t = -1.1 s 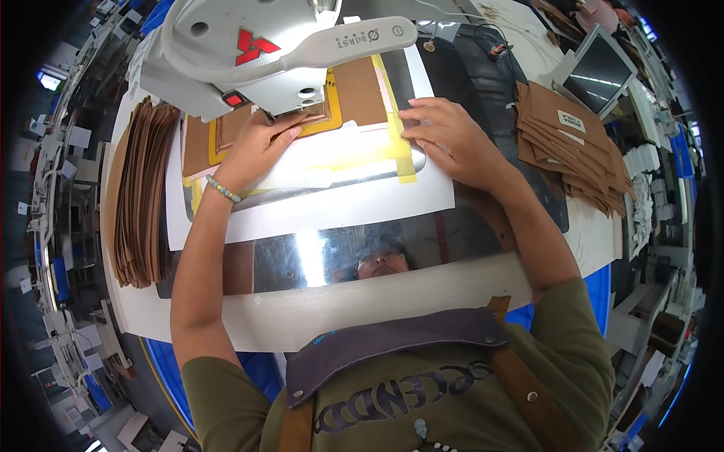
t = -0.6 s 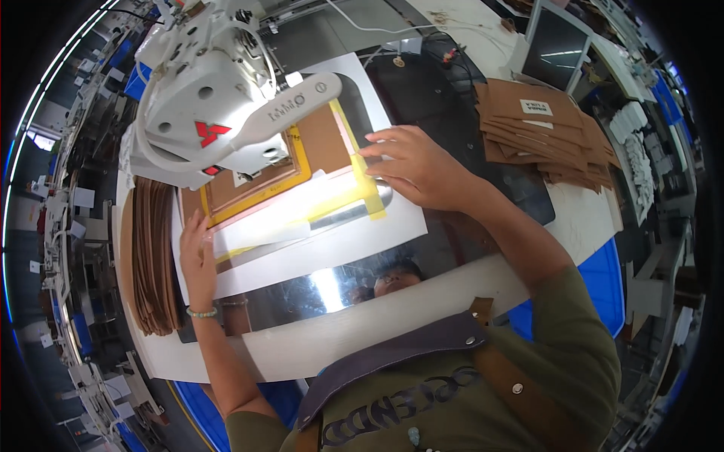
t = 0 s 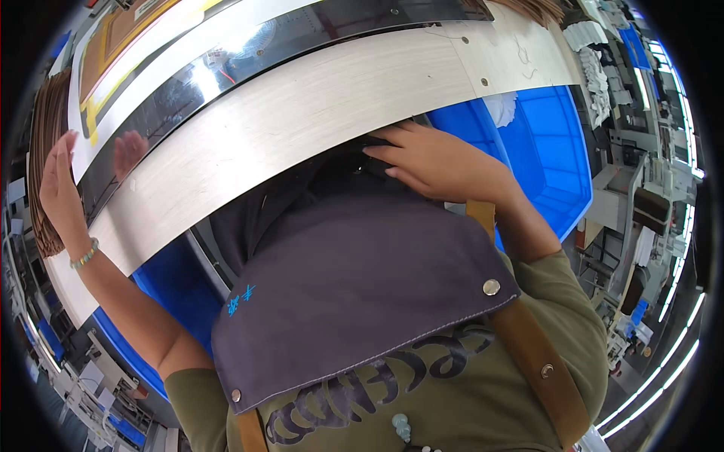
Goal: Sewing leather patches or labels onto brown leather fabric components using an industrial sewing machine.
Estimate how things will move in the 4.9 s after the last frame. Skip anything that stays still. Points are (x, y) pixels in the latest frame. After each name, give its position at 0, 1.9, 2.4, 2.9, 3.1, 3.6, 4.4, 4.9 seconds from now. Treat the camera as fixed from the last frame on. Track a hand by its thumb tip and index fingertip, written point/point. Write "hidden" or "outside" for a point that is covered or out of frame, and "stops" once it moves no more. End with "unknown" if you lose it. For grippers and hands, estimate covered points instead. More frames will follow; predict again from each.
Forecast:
right hand: (388, 174)/(367, 156) (375, 170)/(354, 155) (367, 172)/(353, 157) (363, 173)/(348, 155) (361, 172)/(339, 148) (359, 169)/(337, 154) (374, 160)/(367, 148) (338, 153)/(327, 142)

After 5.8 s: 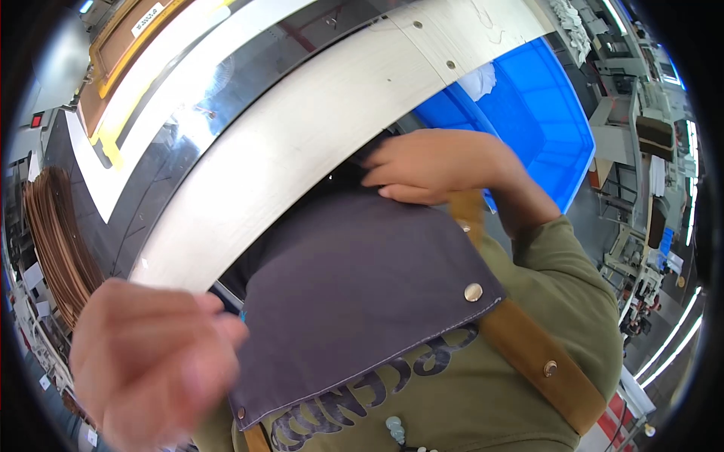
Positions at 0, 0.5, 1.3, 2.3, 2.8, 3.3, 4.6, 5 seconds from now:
brown leather panel with white label: (141, 27) (141, 27) (179, 25) (215, 380) (184, 375) (178, 373) stops
thin white backing strip: hidden hidden hidden hidden hidden hidden (168, 72) (151, 37)
left hand: (202, 367)/(214, 342) (87, 227)/(80, 190) (116, 97)/(108, 98) (247, 419)/(240, 425) (206, 350)/(188, 364) (188, 383)/(192, 384) (157, 92)/(149, 90) (134, 123)/(121, 110)
right hand: (381, 191)/(366, 179) outside outside outside outside outside (173, 50)/(172, 44) (143, 26)/(138, 34)

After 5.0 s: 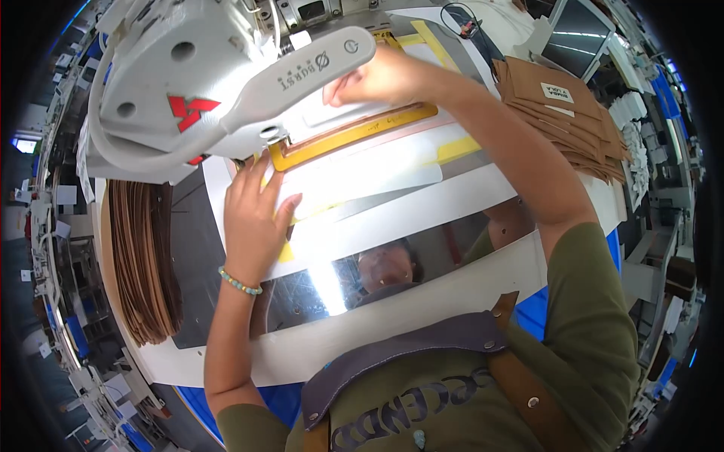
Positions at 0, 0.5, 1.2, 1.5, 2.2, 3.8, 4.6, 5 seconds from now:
thin white backing strip: (334, 112) (304, 128) (338, 109) (348, 111) (341, 110) (346, 106) stops
plain brown leather panel: hidden hidden hidden hidden hidden (198, 229) (243, 185) (203, 206)
left hand: (290, 196)/(279, 173) (306, 202)/(281, 160) (298, 197)/(279, 159) (296, 196)/(277, 159) (299, 194)/(277, 156) (235, 265)/(229, 248) (194, 255)/(191, 233) (139, 299)/(132, 286)
right hand: (336, 100)/(325, 102) (316, 124)/(305, 127) (352, 96)/(344, 97) (396, 100)/(394, 100) (402, 82)/(403, 87) (316, 210)/(300, 206) (364, 162)/(370, 164) (304, 201)/(302, 197)

